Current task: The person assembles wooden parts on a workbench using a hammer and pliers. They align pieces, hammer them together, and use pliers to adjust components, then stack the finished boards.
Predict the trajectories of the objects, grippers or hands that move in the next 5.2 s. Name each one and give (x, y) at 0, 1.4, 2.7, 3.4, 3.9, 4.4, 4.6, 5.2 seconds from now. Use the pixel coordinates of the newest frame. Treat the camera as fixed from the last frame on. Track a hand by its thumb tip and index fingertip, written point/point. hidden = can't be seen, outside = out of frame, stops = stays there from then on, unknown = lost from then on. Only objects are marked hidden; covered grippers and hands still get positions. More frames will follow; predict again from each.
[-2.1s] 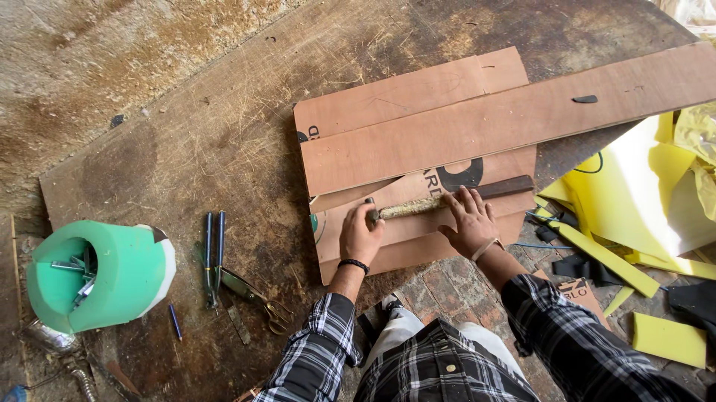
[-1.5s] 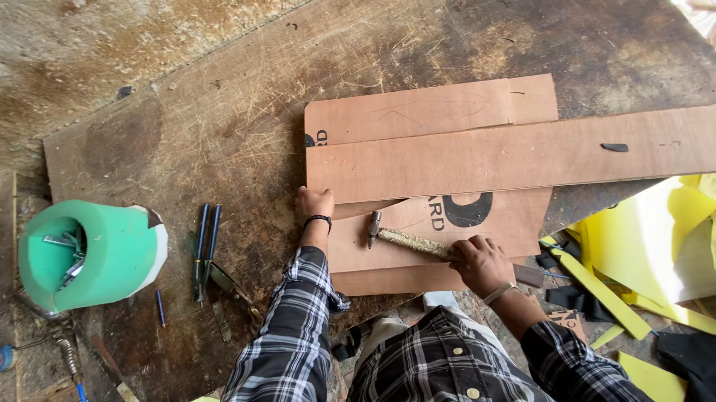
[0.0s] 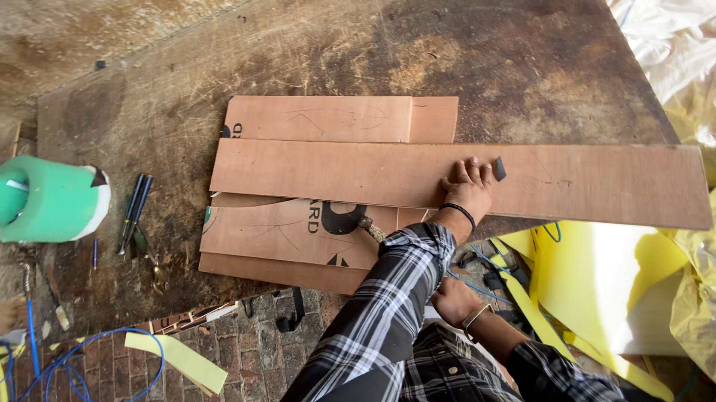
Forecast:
hammer with wrapped handle: (378, 234) (390, 248) (355, 190) (355, 206) (237, 224) (244, 221) (252, 236) (254, 223)
long plywood strip: (447, 176) (400, 179) (357, 189) (337, 196) (289, 214) (263, 221) (274, 215) (291, 204)
left hand: (482, 188)/(488, 163) (313, 179)/(313, 155) (306, 215)/(303, 194) (304, 213)/(301, 195) (270, 205)/(285, 203) (256, 216)/(265, 229) (265, 222)/(269, 219) (288, 205)/(283, 186)
right hand: (427, 292)/(428, 294) (403, 265)/(424, 283) (348, 208)/(367, 217) (339, 212)/(353, 224) (209, 240)/(226, 237) (211, 238)/(237, 240) (219, 241)/(240, 236) (215, 259)/(229, 250)

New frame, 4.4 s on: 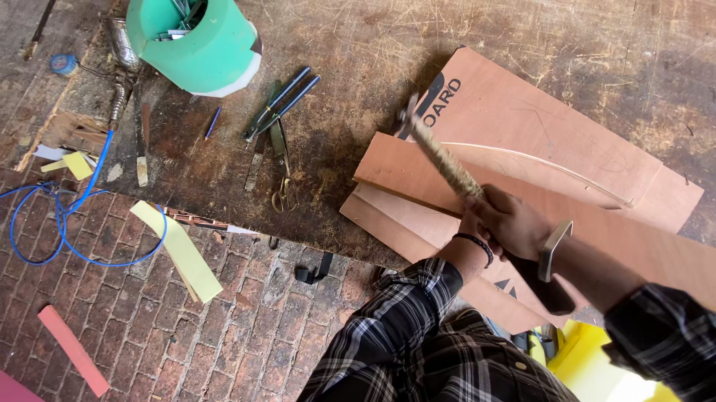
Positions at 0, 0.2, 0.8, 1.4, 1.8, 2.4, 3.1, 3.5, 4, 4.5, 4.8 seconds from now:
hammer with wrapped handle: (468, 188) (456, 205) (517, 209) (417, 153) (338, 99) stops
long plywood strip: (559, 223) (559, 220) (544, 210) (552, 203) stops
blue-handled pincer pliers: (281, 104) (281, 104) (281, 104) (281, 104) (281, 104) (288, 102) (486, 181) (624, 206) (612, 196) (558, 201) (429, 199)
left hand: (482, 190)/(498, 214) (471, 197)/(494, 203) (503, 194)/(505, 170) (340, 162)/(331, 152) (292, 172)/(268, 165) (282, 131)/(265, 120) (441, 206)/(443, 184) (485, 252)/(495, 192) (483, 252)/(490, 190) (457, 215)/(462, 216) (365, 227)/(382, 249)
right hand: (465, 198)/(471, 210) (465, 204)/(467, 206) (507, 240)/(501, 230) (404, 167)/(410, 153) (378, 194)/(375, 187) (405, 214)/(403, 207) (478, 161)/(478, 153) (643, 202)/(673, 172) (643, 189)/(647, 181) (577, 176)/(572, 166) (460, 193)/(437, 151)

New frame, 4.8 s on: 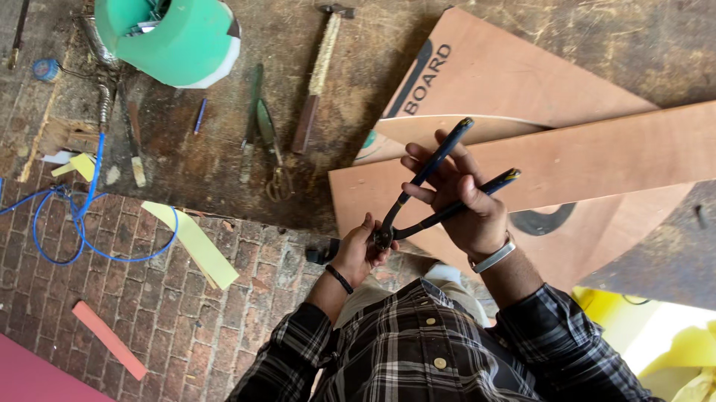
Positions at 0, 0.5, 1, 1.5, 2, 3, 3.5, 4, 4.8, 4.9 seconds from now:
long plywood strip: (548, 168) (548, 168) (582, 167) (582, 171) (590, 184) outside outside outside stops
blue-handled pincer pliers: (436, 195) (365, 194) (384, 189) (464, 165) (399, 129) outside outside outside outside (715, 298)
left hand: (370, 216)/(390, 236) (330, 266)/(330, 266) (383, 221)/(382, 227) (379, 229)/(380, 232) (387, 236)/(394, 230) (501, 372)/(537, 352) outside (498, 338)/(505, 328) (486, 240)/(504, 208) (486, 249)/(502, 199)
right hand: (471, 187)/(441, 136) (386, 193)/(425, 145) (402, 184)/(446, 156) (504, 122)/(498, 126) (493, 90)/(460, 61) outside outside outside (686, 290)/outside (675, 275)/outside

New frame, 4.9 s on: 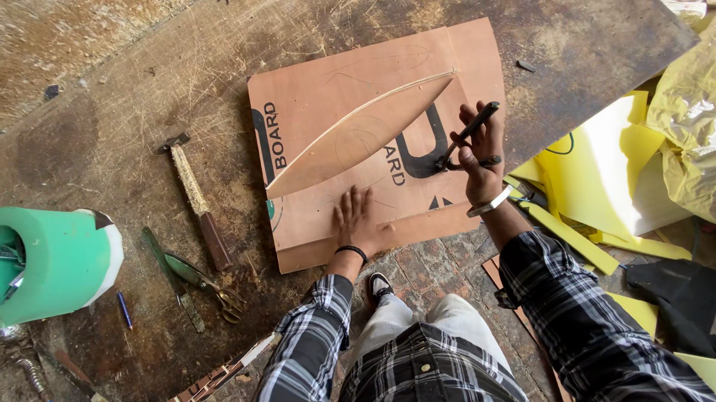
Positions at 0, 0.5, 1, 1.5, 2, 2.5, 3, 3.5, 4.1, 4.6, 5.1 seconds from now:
hammer with wrapped handle: (197, 201) (197, 201) (197, 201) (197, 201) (197, 201) (197, 201) (197, 201) (197, 201) (197, 201) (204, 208) (220, 170)
blue-handled pincer pliers: (468, 145) (450, 145) (488, 126) (606, 175) (553, 116) (525, 107) (510, 101) (544, 119) (435, 160) (373, 155) (367, 151)
curve-cut plywood piece with PL logo: (375, 195) (375, 195) (375, 195) (375, 195) (375, 195) (404, 176) (321, 121) (361, 218) (364, 252) (352, 245) (352, 245)
left hand: (389, 227)/(366, 186) (395, 238)/(370, 187) (394, 243)/(369, 191) (391, 249)/(367, 194) (503, 198)/(506, 181) (529, 194)/(512, 194) outside/(227, 48) (219, 292)/(236, 299) (295, 286)/(284, 279) (232, 258)/(217, 253) (255, 231)/(254, 232)
right hand: (460, 147)/(482, 102) (436, 142)/(442, 120) (514, 93)/(508, 89) (576, 120)/(565, 122) (553, 116)/(562, 102) (531, 110)/(524, 95) (513, 97)/(510, 88) (553, 109)/(560, 94) (420, 172)/(424, 146) (345, 183)/(339, 155) (304, 225)/(308, 209)

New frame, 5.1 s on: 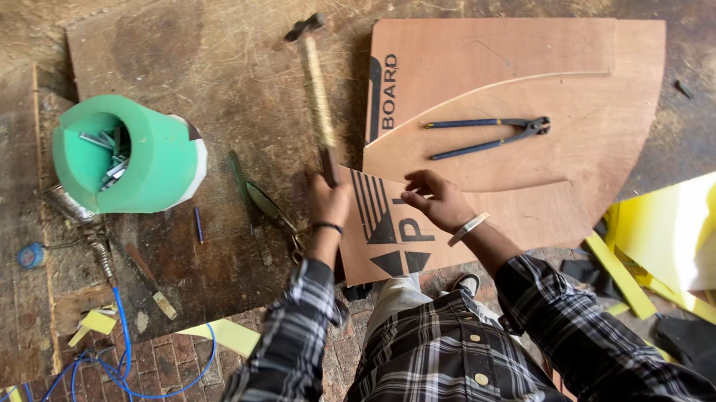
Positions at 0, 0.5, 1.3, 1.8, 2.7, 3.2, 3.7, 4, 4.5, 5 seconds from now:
hammer with wrapped handle: (320, 109) (568, 269) (597, 278) (591, 267) (607, 157) stops
blue-handled pincer pliers: (492, 134) (492, 134) (492, 134) (492, 134) (489, 140) (551, 97) outside outside (571, 295) (595, 286)
curve-cut plywood piece with PL logo: (447, 229) (447, 229) (447, 229) (447, 229) (423, 231) (442, 232) (463, 222) (468, 182) (464, 200) (459, 196)
left hand: (343, 185)/(339, 185) (469, 254)/(474, 216) (465, 227)/(474, 200) (466, 228)/(475, 201) (466, 264)/(468, 254) (478, 264)/(475, 254) (498, 241)/(502, 234) (501, 189)/(495, 178) (506, 193)/(489, 169) (509, 201)/(492, 177)
right hand: (404, 195)/(408, 178) (551, 297)/(557, 280) (596, 289)/(592, 278) (590, 276)/(596, 282) (460, 158)/(464, 146) (551, 142)/(578, 101) outside outside/(711, 274) (550, 280)/(545, 276) (575, 259)/(563, 269)

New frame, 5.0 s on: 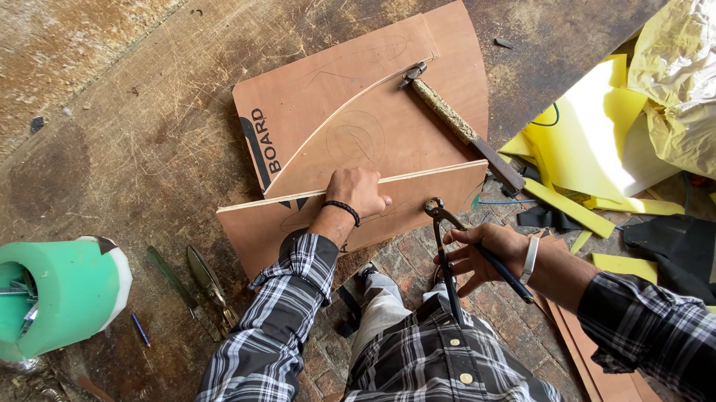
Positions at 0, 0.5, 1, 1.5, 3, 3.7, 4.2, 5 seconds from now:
hammer with wrapped handle: (461, 128) (461, 128) (461, 128) (461, 128) (461, 128) (471, 145) (482, 148) (507, 132)
blue-handled pincer pliers: (464, 251) (466, 247) (476, 261) (477, 290) (489, 270) (235, 224) (232, 236) (232, 236)
curve-cut plywood piece with PL logo: (358, 212) (357, 208) (354, 209) (401, 210) (513, 284) stops
left hand: (389, 202)/(371, 187) (386, 196)/(366, 182) (393, 205)/(372, 189) (457, 209)/(435, 195) (440, 254)/(438, 254) (248, 226)/(226, 229) (367, 132)/(352, 116) (431, 58)/(413, 51)
right hand: (454, 233)/(449, 245) (456, 255)/(448, 253) (459, 252)/(451, 254) (480, 309)/(473, 305) (489, 293)/(481, 288) (490, 200)/(517, 168) (510, 197)/(518, 196) (515, 169)/(524, 167)

